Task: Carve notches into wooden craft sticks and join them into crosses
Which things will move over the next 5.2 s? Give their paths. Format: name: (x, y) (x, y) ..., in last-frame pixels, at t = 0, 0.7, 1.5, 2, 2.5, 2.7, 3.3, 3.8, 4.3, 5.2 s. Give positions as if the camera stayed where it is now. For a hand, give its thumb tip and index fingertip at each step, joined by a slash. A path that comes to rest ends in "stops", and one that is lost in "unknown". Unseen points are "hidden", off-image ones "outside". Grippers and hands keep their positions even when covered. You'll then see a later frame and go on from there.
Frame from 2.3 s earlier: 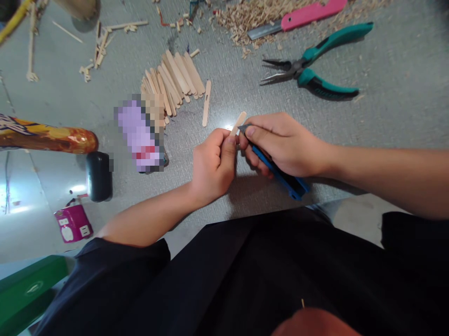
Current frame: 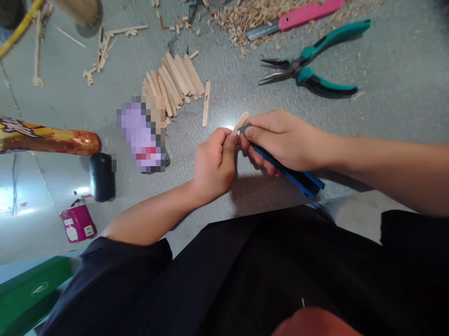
blue utility knife: (281, 166) (278, 173) (281, 158) (279, 158) (278, 158) (281, 155) (276, 156) (275, 154) (279, 159) (275, 160)
right hand: (240, 133)/(246, 146) (230, 140)/(246, 151) (226, 132)/(249, 148) (226, 138)/(247, 151) (225, 134)/(244, 149) (227, 136)/(247, 149) (225, 125)/(245, 144) (228, 120)/(244, 139) (227, 131)/(245, 148) (225, 124)/(243, 144)

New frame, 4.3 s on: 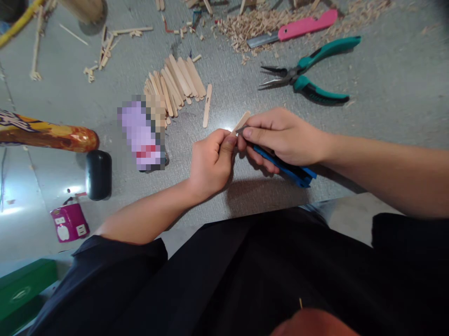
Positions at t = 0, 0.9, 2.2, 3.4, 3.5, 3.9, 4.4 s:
blue utility knife: (276, 161) (273, 161) (278, 174) (278, 166) (277, 166) (272, 163) (272, 163)
left hand: (240, 132)/(236, 151) (240, 131)/(235, 151) (241, 141)/(231, 159) (240, 136)/(239, 154) (239, 134)/(239, 153) (237, 131)/(237, 151) (237, 130)/(235, 152)

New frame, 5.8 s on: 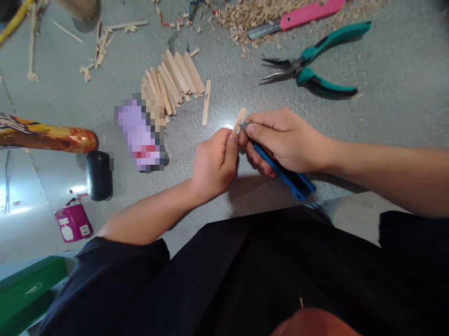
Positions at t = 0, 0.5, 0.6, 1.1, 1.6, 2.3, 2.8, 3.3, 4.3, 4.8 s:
wooden craft stick: (236, 127) (238, 129) (239, 132) (239, 136) (238, 128) (239, 128) (236, 129) (238, 129) (239, 131) (237, 121)
blue utility knife: (276, 164) (279, 169) (281, 171) (288, 170) (285, 163) (284, 164) (275, 154) (280, 163) (281, 165) (280, 157)
left hand: (241, 132)/(235, 150) (242, 135)/(235, 152) (242, 138)/(233, 155) (244, 141)/(235, 157) (243, 132)/(241, 154) (243, 133)/(240, 154) (239, 131)/(240, 152) (243, 134)/(238, 153) (239, 136)/(239, 155) (238, 124)/(239, 145)
right hand: (229, 123)/(244, 144) (230, 127)/(247, 146) (230, 131)/(248, 150) (229, 135)/(249, 151) (232, 130)/(250, 149) (229, 129)/(249, 150) (235, 114)/(253, 138) (228, 128)/(249, 149) (242, 133)/(246, 148) (241, 134)/(247, 144)

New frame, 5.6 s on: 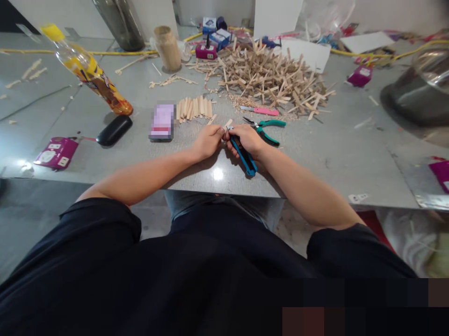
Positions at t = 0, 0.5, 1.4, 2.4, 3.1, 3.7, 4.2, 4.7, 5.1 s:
wooden craft stick: (226, 128) (227, 124) (226, 137) stops
left hand: (230, 121)/(223, 140) (226, 121)/(225, 139) (224, 139)/(223, 151) (227, 140)/(224, 152) (231, 137)/(223, 153) (228, 137)/(223, 147) (229, 136)/(221, 143) stops
right hand: (222, 129)/(228, 136) (229, 126)/(227, 140) (227, 138)/(229, 144) (230, 144)/(230, 144) (229, 147)/(231, 148) (228, 146)/(229, 147) (227, 146)/(228, 146) (222, 144)/(233, 150) (226, 143)/(228, 145)

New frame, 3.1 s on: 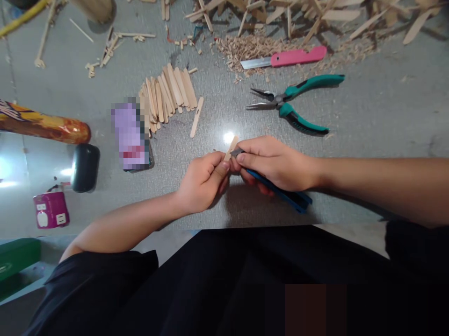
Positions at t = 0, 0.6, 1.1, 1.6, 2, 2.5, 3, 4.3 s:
blue utility knife: (272, 185) (269, 181) (269, 181) (269, 181) (266, 180) (274, 185) (270, 141) (260, 162)
left hand: (236, 159)/(229, 179) (232, 158)/(228, 165) (232, 157)/(222, 160) (230, 157)/(223, 162) (231, 154)/(223, 158) (227, 150)/(220, 162) (225, 158)/(222, 162) (224, 157)/(221, 161)
right hand: (236, 159)/(240, 170) (235, 160)/(237, 169) (233, 160)/(235, 167) (225, 165)/(244, 176) (230, 158)/(235, 166) (233, 165)/(243, 178) (244, 149)/(242, 144) (245, 162)/(255, 157)

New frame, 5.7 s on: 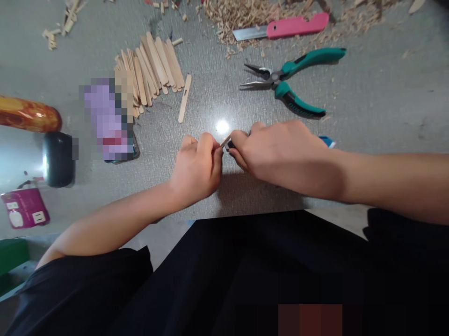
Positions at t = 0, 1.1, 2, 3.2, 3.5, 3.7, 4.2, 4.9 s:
wooden craft stick: (222, 146) (219, 137) (221, 142) (221, 143) (222, 143) (220, 144) (221, 143) (218, 141)
blue utility knife: (270, 145) (258, 143) (251, 142) (254, 144) (269, 141) (270, 141) (270, 143) (266, 144)
left hand: (220, 149)/(215, 157) (216, 139)/(213, 146) (217, 140)/(213, 147) (220, 143)/(213, 149) (220, 146)/(214, 151) stops
right hand: (236, 149)/(241, 146) (238, 147)/(251, 150) (235, 146)/(249, 143) (234, 150)/(245, 145) (232, 151)/(241, 144) (233, 151)/(239, 143) (232, 150)/(236, 143) (230, 147)/(236, 141)

